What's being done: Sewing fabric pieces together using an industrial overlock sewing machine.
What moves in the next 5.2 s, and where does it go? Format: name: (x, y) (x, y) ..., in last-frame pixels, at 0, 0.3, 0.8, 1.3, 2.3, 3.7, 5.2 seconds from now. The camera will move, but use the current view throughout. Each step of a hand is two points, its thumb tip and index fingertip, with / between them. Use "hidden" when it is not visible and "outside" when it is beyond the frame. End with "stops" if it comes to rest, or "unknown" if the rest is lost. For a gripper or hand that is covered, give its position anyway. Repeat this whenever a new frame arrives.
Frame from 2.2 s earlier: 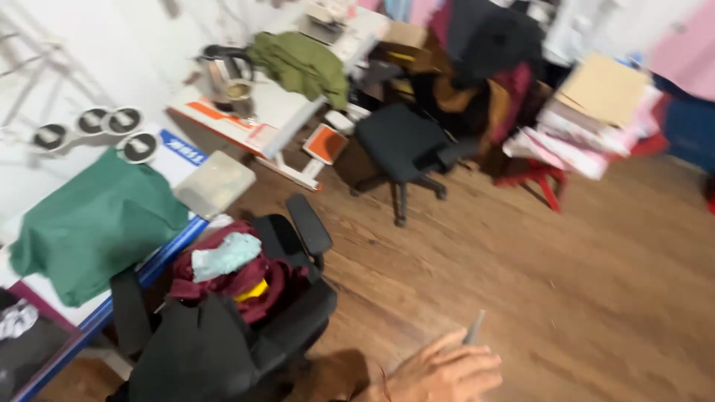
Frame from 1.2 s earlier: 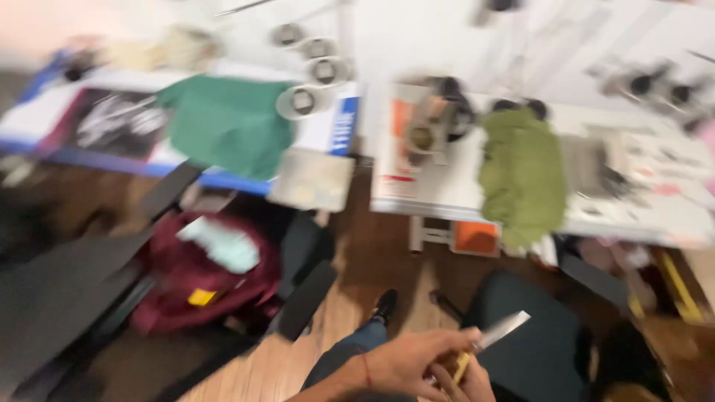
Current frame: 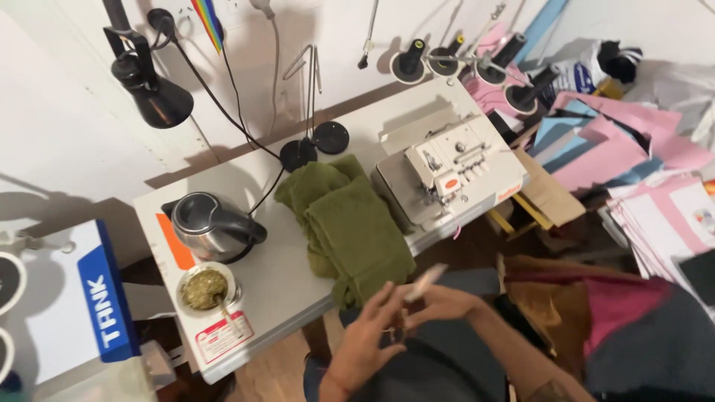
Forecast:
gold-handled scissors: (411, 296) (498, 215) (504, 157) (496, 161) stops
folded green fleece fabric: (349, 227) (349, 227) (323, 225) (320, 237) stops
green fleece piece with zipper: hidden hidden (355, 231) (341, 240) stops
left hand: (404, 348)/(393, 286) (422, 281)/(415, 244) (360, 270)/(359, 243) (438, 271)/(440, 250) (496, 286)/(493, 269) (504, 290)/(499, 274) (444, 271)/(440, 262)
right hand: (407, 314)/(387, 297) (493, 235)/(480, 222) (502, 162)/(509, 164) (480, 140)/(477, 132) (483, 137)/(471, 138) (476, 139)/(469, 138) (484, 135)/(473, 132)

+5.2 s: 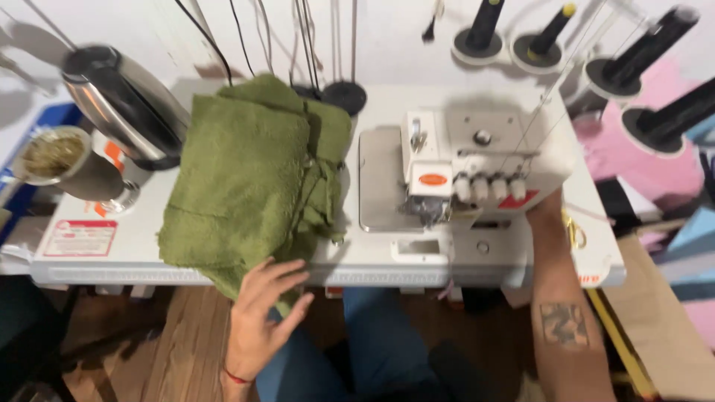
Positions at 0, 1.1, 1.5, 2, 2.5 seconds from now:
left hand: (313, 301)/(308, 277) outside unknown
right hand: (547, 157)/(531, 148) (630, 316)/(625, 305) (665, 357)/(662, 346) unknown

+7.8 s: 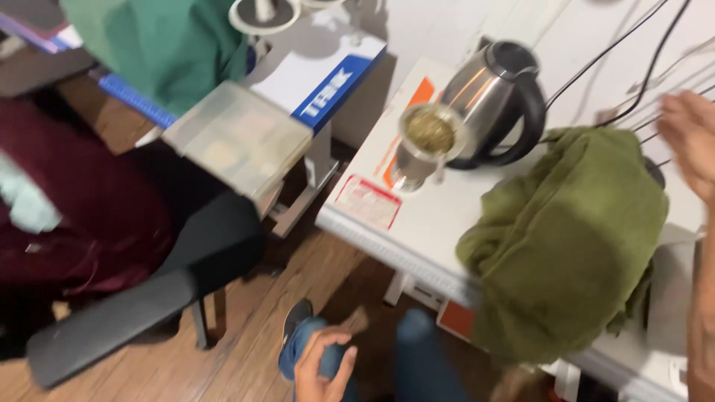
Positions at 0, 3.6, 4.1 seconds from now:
gray power plug with cord: hidden (297, 300) (343, 332)
right hand: (683, 119)/(684, 101) (300, 265)/(300, 253) (329, 310)/(330, 279)

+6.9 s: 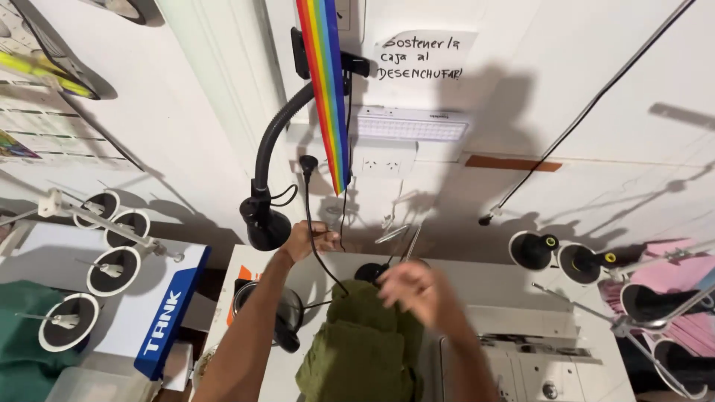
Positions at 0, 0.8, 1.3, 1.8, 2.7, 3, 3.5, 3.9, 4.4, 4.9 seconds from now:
gray power plug with cord: (332, 232) (398, 178) (400, 171) (398, 167) hidden hidden hidden hidden hidden hidden
left hand: (330, 231)/(329, 236) (353, 221)/(361, 214) (312, 250)/(321, 242) (263, 329)/(268, 312) outside outside outside outside outside outside/(384, 401)
right hand: (385, 276)/(379, 273) (389, 194)/(389, 195) (394, 183)/(392, 192) (397, 166)/(395, 181) outside outside outside (609, 359)/(596, 352) (596, 376)/(591, 366) (598, 375)/(591, 359)

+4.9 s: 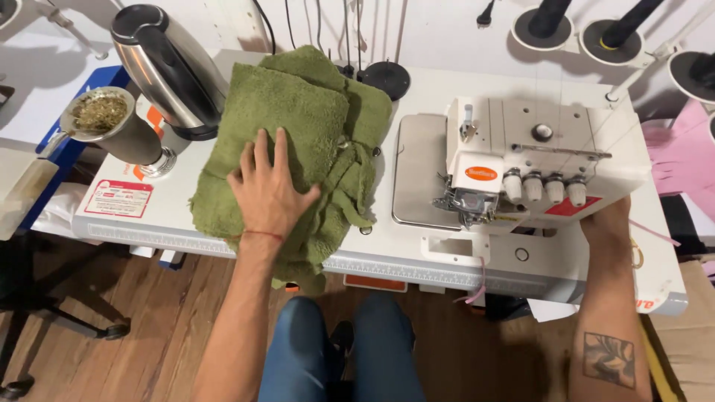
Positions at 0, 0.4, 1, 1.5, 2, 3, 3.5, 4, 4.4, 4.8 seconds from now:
folded green fleece fabric: (274, 151) (273, 105) (215, 76) (213, 48) (287, 109) (302, 132) stops
green fleece piece with zipper: (332, 212) (332, 212) (295, 207) (306, 201) (531, 289) (431, 309) (351, 338) outside outside (349, 353)
left hand: (319, 189)/(278, 134) (237, 145)/(213, 117) (150, 86)/(120, 46) (151, 55)/(113, 15) (257, 111)/(238, 79) (336, 368)/(334, 341) (319, 362)/(327, 326) outside outside outside/(314, 384)
right hand: (602, 172)/(594, 160) outside/(714, 197) (252, 207)/(276, 133) (337, 215)/(345, 179) (400, 243)/(409, 212) (495, 369)/(493, 326) outside outside outside outside/(466, 373)

